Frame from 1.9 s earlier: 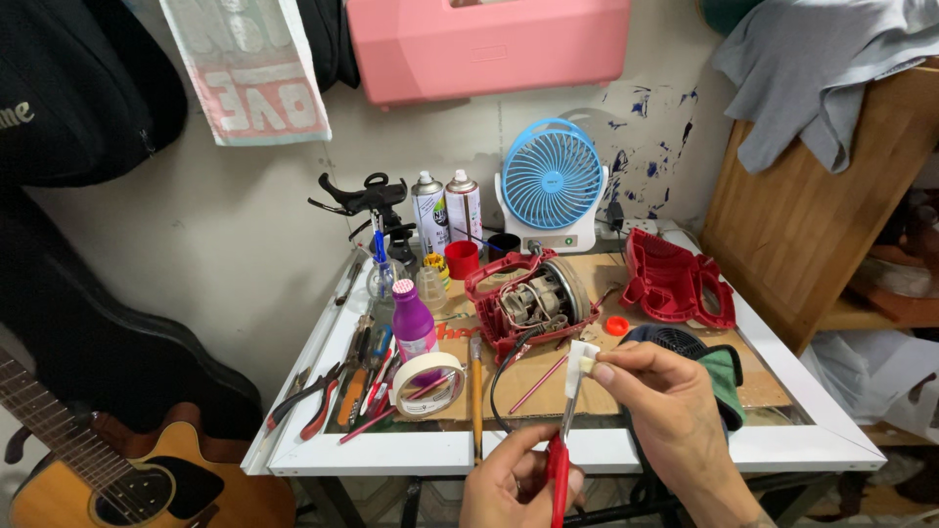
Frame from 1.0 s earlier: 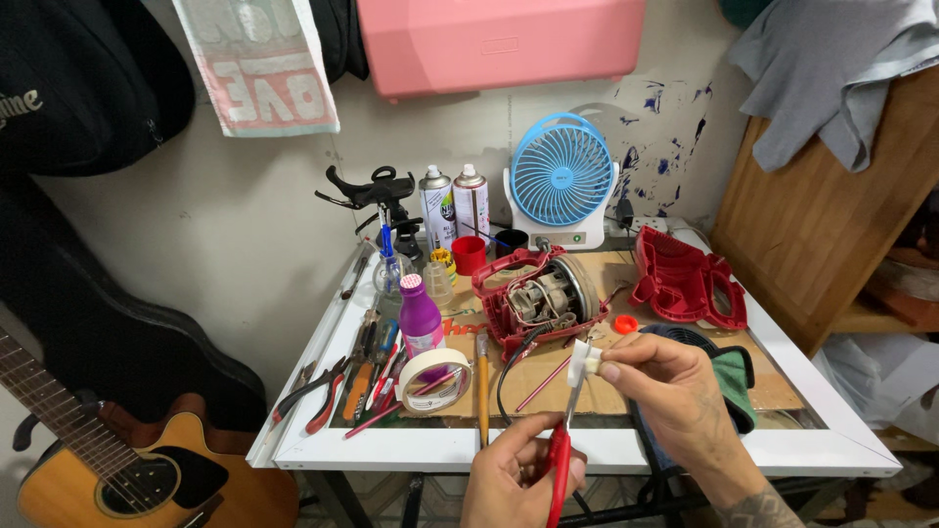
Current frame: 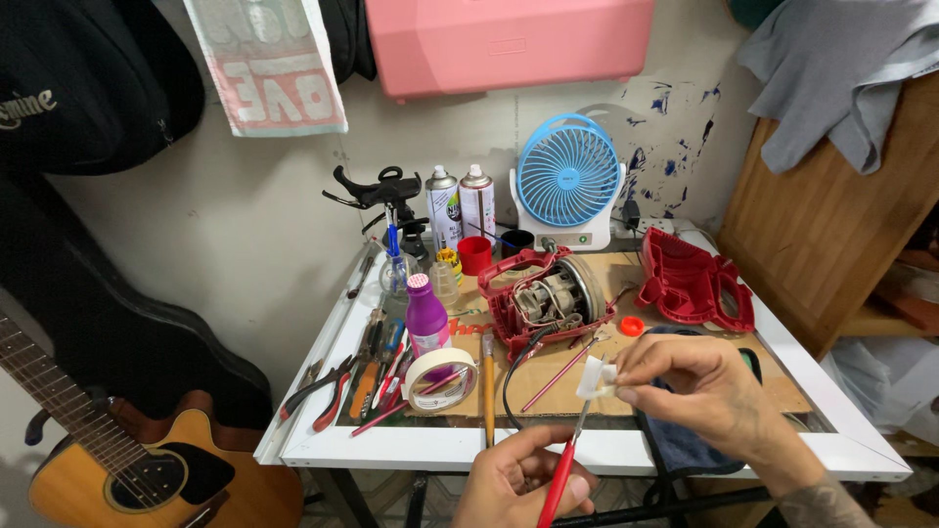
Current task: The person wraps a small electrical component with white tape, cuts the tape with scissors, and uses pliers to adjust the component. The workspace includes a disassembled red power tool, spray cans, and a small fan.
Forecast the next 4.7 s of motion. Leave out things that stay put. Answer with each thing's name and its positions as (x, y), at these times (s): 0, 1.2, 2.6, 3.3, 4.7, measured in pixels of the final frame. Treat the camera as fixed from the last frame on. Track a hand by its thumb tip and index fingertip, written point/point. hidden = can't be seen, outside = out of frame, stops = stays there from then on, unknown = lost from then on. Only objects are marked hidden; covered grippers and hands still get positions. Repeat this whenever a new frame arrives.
red-handled scissors: (572, 443) (574, 442) (577, 440) (576, 436) (424, 418)
left hand: (577, 484)/(576, 437) (580, 480)/(577, 436) (586, 480)/(585, 432) (584, 477)/(581, 430) (521, 408)/(514, 392)
right hand: (629, 398)/(627, 390) (634, 391)/(629, 386) (639, 384)/(635, 379) (639, 380)/(634, 371) (622, 382)/(616, 375)

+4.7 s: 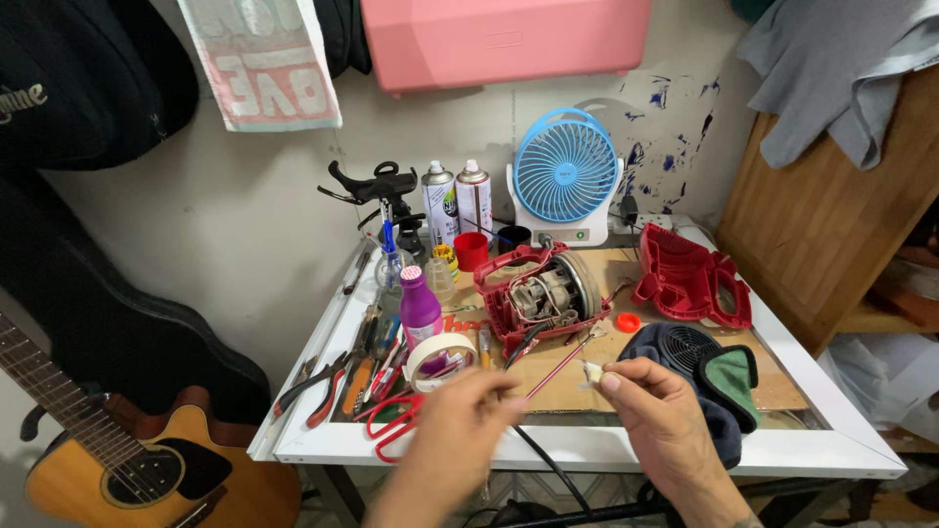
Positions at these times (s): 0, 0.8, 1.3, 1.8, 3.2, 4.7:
small component wrapped in white tape: (593, 373) (591, 385) (587, 372) (585, 369) (586, 351) (587, 348)
left hand: (515, 405)/(508, 390) (577, 401)/(583, 382) (571, 388)/(582, 381) (571, 380)/(582, 372) (579, 410)/(552, 319) (579, 398)/(545, 312)
right hand: (616, 379)/(611, 372) (614, 393)/(607, 383) (612, 382)/(606, 363) (608, 383)/(603, 367) (606, 368)/(602, 349) (608, 361)/(601, 342)

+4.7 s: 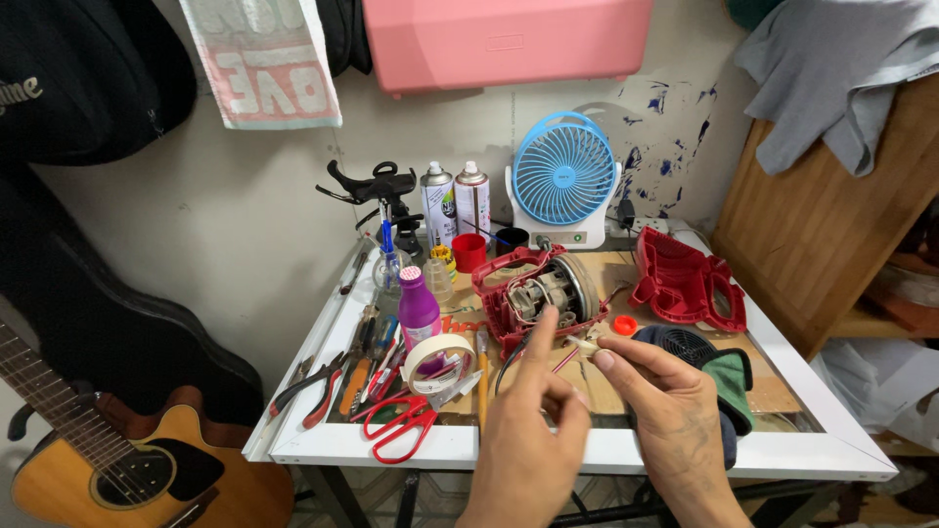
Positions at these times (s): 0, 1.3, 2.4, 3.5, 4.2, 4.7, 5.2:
left hand: (579, 397)/(546, 311) (597, 369)/(588, 353) (596, 361)/(597, 356) (597, 351)/(605, 346) (585, 338)/(595, 339) (587, 339)/(594, 347) (585, 352)/(589, 357)
right hand: (608, 361)/(601, 342) (618, 355)/(603, 343) (621, 355)/(610, 339) (617, 361)/(605, 341) (606, 373)/(597, 336) (610, 339)/(590, 328) (580, 343)/(580, 333)

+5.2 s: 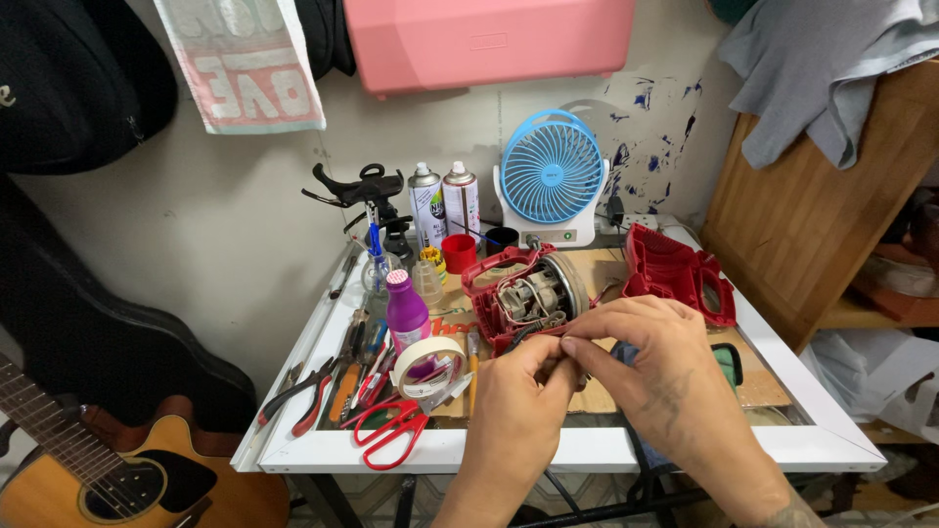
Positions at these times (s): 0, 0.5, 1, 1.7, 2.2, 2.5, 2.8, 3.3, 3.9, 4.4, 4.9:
small component wrapped in white tape: (577, 354) (579, 363) (590, 356) (650, 318) (694, 361) (701, 373) (679, 377) (709, 377) (710, 376) (723, 350) (698, 355)
thin wire scrap: hidden (585, 334) (652, 337) (792, 327) hidden hidden hidden hidden hidden hidden hidden
left hand: (574, 354)/(579, 358) (574, 353)/(578, 353) (581, 337)/(587, 339) (638, 295)/(645, 299) (685, 343)/(689, 347) (694, 354)/(697, 360) (669, 359)/(674, 364) (705, 361)/(710, 362) (716, 363)/(716, 364) (691, 356)/(701, 340) (658, 371)/(651, 357)
right hand: (569, 345)/(569, 335) (604, 321)/(582, 329) (670, 311)/(648, 319) (791, 318)/(790, 319) (681, 457)/(679, 457) (692, 471)/(703, 457) (716, 376)/(701, 370) (737, 350)/(702, 361) (734, 374)/(700, 377) (753, 359)/(723, 369) (716, 358)/(684, 373)

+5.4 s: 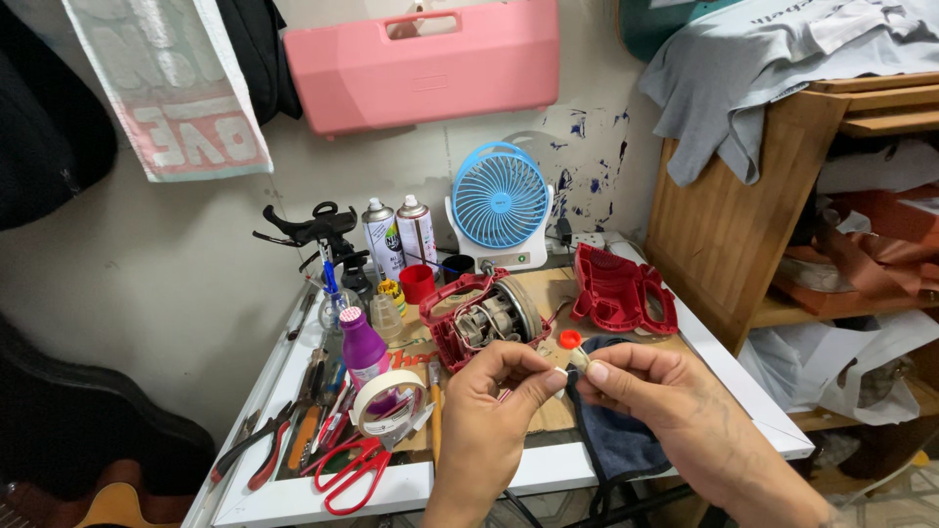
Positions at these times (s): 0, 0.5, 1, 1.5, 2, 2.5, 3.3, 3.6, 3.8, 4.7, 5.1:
small component wrapped in white tape: (580, 358) (566, 360) (560, 360) (560, 356) (551, 356) (552, 349) (551, 345) (550, 346) (549, 347) (555, 349) (557, 346)
left hand: (560, 379)/(550, 372) (558, 369)/(551, 363) (557, 368)/(548, 360) (551, 372)/(539, 341) (547, 369)/(529, 328) (540, 359)/(525, 325) (544, 355)/(530, 324) (545, 360)/(530, 323) (546, 358)/(531, 321) (555, 355)/(548, 321) (550, 346)/(543, 314)
right hand: (602, 366)/(582, 375) (588, 369)/(569, 370) (582, 372)/(568, 368) (580, 369)/(565, 361) (576, 368)/(560, 359) (579, 358)/(562, 361) (575, 359)/(560, 352) (573, 356)/(559, 355) (572, 355)/(560, 358) (565, 359)/(561, 368) (572, 363)/(556, 336)

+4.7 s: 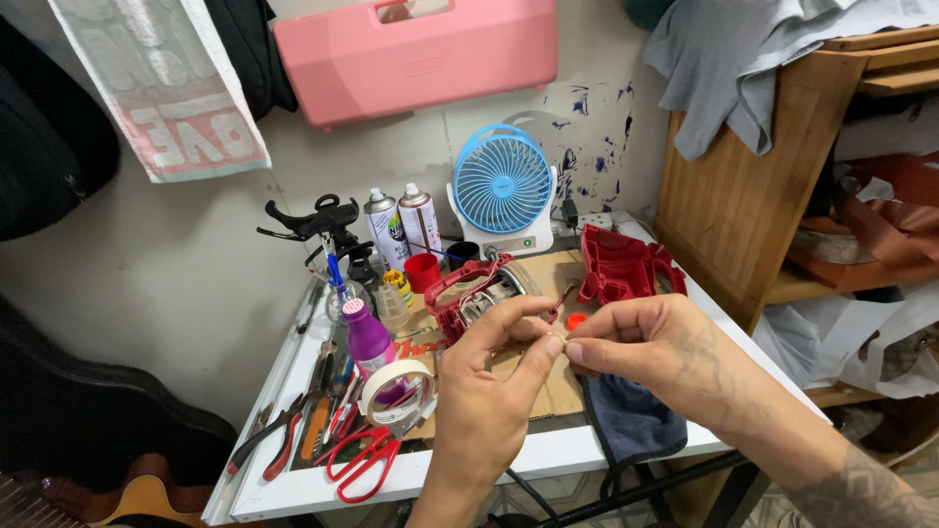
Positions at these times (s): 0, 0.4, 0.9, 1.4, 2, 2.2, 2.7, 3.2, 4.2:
small component wrapped in white tape: (559, 334) (561, 331) (557, 327) (558, 320) (565, 305) (569, 304) (577, 297) (582, 293) (571, 305)
left hand: (558, 341)/(551, 306) (552, 332)/(546, 300) (553, 329)/(545, 303) (559, 337)/(528, 297) (569, 323)/(572, 326) (571, 324)/(576, 327) (573, 330)/(578, 329) (582, 330)/(582, 334) (550, 329)/(557, 289)
right hand: (569, 344)/(566, 353) (577, 349)/(560, 321) (575, 341)/(563, 330) (580, 322)/(569, 310) (589, 311)/(575, 300) (593, 307)/(576, 301) (598, 298)/(584, 297) (604, 296)/(594, 289) (596, 303)/(579, 304)

